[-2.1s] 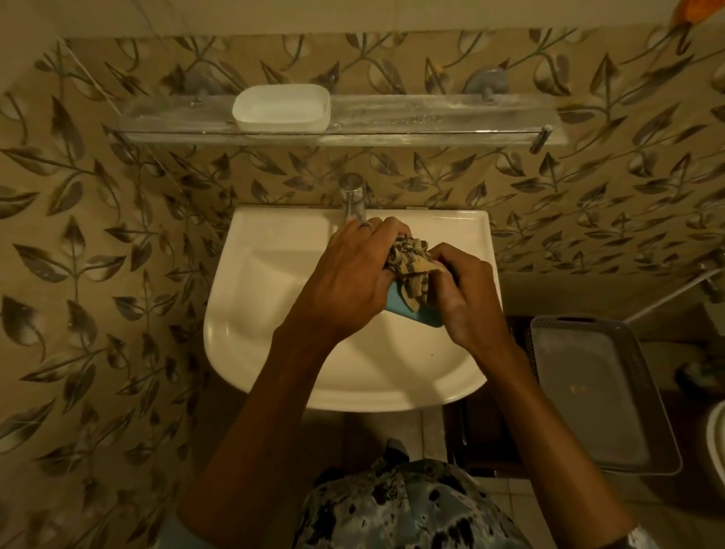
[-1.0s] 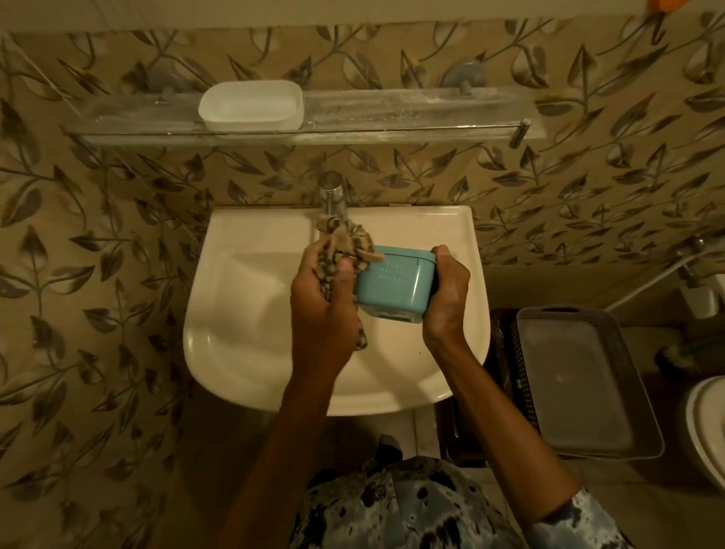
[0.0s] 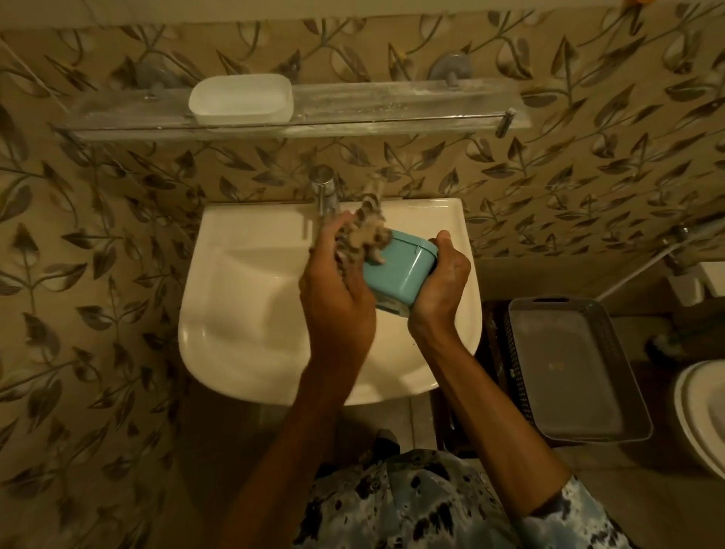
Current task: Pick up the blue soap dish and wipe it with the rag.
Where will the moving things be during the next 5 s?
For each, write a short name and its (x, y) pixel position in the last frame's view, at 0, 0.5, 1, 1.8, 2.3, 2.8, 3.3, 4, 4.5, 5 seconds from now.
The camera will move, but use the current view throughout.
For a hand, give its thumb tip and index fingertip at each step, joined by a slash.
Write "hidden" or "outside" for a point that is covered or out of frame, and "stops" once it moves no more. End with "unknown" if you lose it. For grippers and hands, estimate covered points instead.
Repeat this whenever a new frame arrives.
blue plastic soap dish: (397, 272) (404, 274) (408, 278) (399, 275) (408, 297) (408, 301) (404, 299) (418, 280) (407, 283) (410, 291)
checkered rag: (362, 234) (376, 231) (365, 249) (347, 302) (400, 247) (395, 249) (386, 243) (396, 246) (388, 233) (401, 248)
left hand: (353, 252)/(346, 218) (357, 246)/(353, 206) (358, 244)/(354, 221) (337, 280)/(342, 259) (379, 283)/(399, 243) (365, 267)/(386, 222) (362, 259)/(382, 217) (361, 273)/(387, 221) (355, 251)/(376, 209) (360, 268)/(384, 217)
right hand: (440, 228)/(414, 258) (449, 225)/(426, 257) (454, 240)/(426, 255) (434, 249)/(385, 245) (434, 251)/(387, 251) (437, 267)/(391, 267) (430, 267)/(385, 266) (451, 244)/(401, 242) (443, 252)/(396, 250) (438, 255)/(391, 257)

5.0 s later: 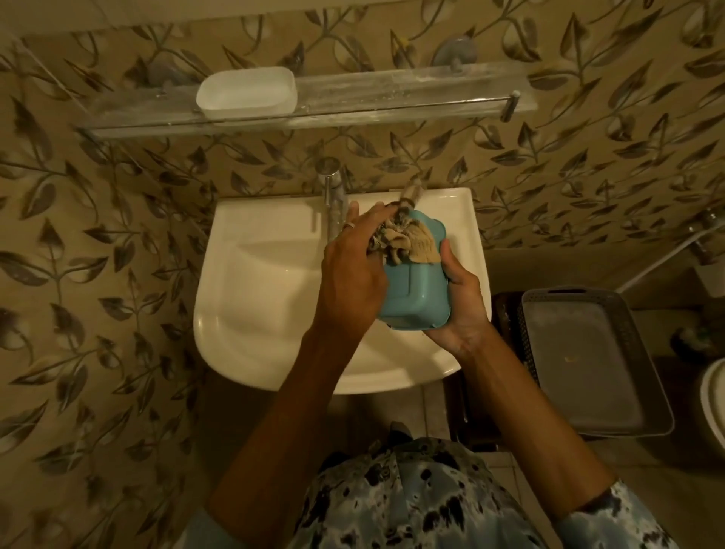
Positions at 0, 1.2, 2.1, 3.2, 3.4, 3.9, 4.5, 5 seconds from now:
blue plastic soap dish: (413, 278) (411, 293) (384, 286) (411, 284) (409, 283) (421, 275) stops
checkered rag: (403, 235) (426, 251) (338, 317) (375, 226) (411, 268) (428, 321) (433, 309) (430, 290)
left hand: (363, 256)/(387, 205) (396, 266)/(419, 222) (355, 282)/(338, 253) (373, 260)/(372, 204) (412, 293)/(411, 260) (421, 308)/(432, 298) (439, 324)/(446, 302) (438, 285)/(446, 275)
right hand: (441, 242)/(394, 245) (424, 261)/(394, 265) (381, 258)/(401, 243) (448, 259)/(400, 261) (437, 264)/(385, 264) (450, 257)/(402, 260) (461, 250)/(416, 256) (460, 254)/(413, 258)

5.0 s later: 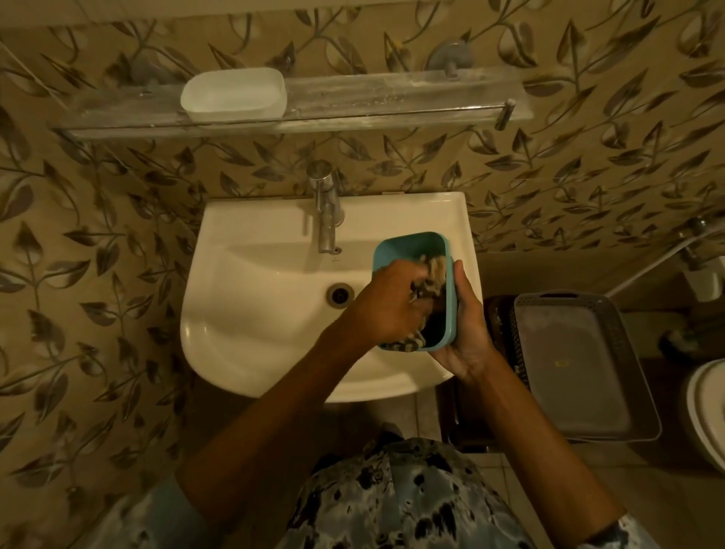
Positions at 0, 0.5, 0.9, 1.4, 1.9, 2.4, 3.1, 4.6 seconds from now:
blue plastic soap dish: (416, 285) (419, 281) (410, 278) (411, 272) (403, 298) (398, 318) (390, 337) (421, 278)
checkered rag: (421, 301) (403, 258) (390, 326) (398, 298) (389, 357) (388, 383) (348, 321) (261, 272)
left hand: (430, 297)/(438, 286) (417, 294)/(417, 269) (416, 310)/(416, 313) (397, 249)/(412, 256) (352, 344)/(385, 354) (380, 373)/(395, 356) (357, 297)/(354, 300) (271, 249)/(270, 242)
right hand: (452, 265)/(405, 268) (445, 258)/(405, 262) (440, 251)/(405, 254) (422, 243)/(410, 232) (420, 257)/(390, 275) (408, 276)/(383, 294) (405, 318)/(398, 281) (449, 249)/(434, 247)

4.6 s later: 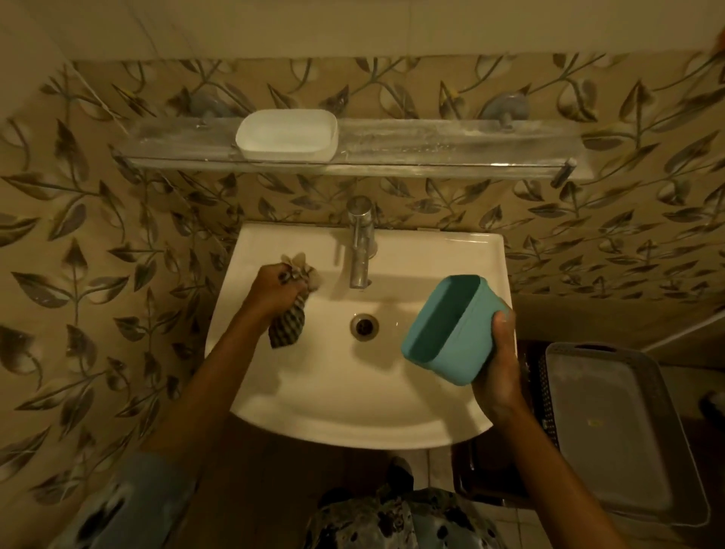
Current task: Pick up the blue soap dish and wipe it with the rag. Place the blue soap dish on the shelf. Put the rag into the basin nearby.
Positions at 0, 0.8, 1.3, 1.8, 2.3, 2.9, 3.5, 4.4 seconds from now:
blue plastic soap dish: (457, 329) (453, 344) (410, 216) (393, 93) (391, 112) (386, 119) stops
checkered rag: (291, 303) (318, 248) (317, 249) (315, 250) (315, 250) (315, 250) (322, 246) (298, 270)
left hand: (303, 281)/(302, 273) (337, 260)/(340, 248) (371, 246)/(362, 202) (352, 119)/(343, 79) (353, 133)/(336, 84) (347, 146)/(330, 94) (315, 272)/(311, 254) (299, 226)/(301, 223)
right hand: (494, 308)/(473, 296) (483, 359)/(487, 342) (447, 249)/(470, 219) (425, 124)/(436, 81) (423, 142)/(435, 110) (415, 152)/(426, 122) (420, 275)/(423, 250) (346, 302)/(351, 277)

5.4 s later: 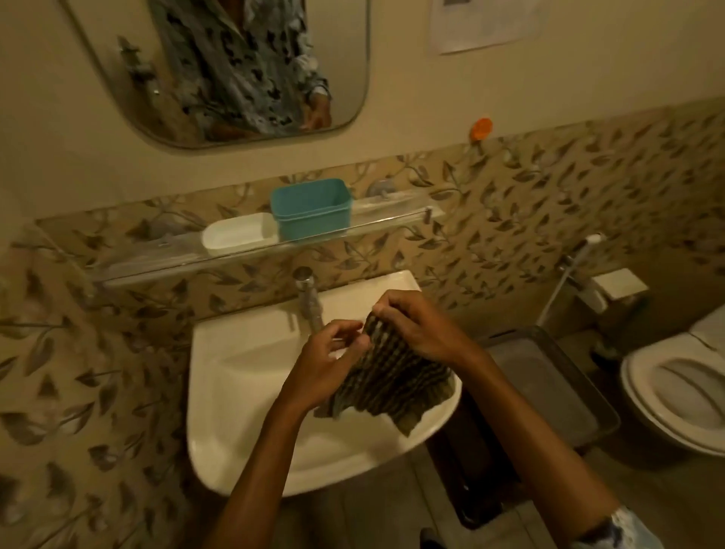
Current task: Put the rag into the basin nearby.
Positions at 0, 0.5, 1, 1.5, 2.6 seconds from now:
checkered rag: (387, 376) (496, 352) (541, 308) (538, 326) (531, 394)
left hand: (370, 334)/(368, 327) (503, 279)/(507, 289) (521, 288)/(520, 293) (514, 311)/(518, 311) (540, 437)/(539, 437)
right hand: (373, 303)/(374, 320) (510, 339)/(493, 325) (576, 305)/(573, 304) (565, 316)/(564, 318) (571, 424)/(572, 424)

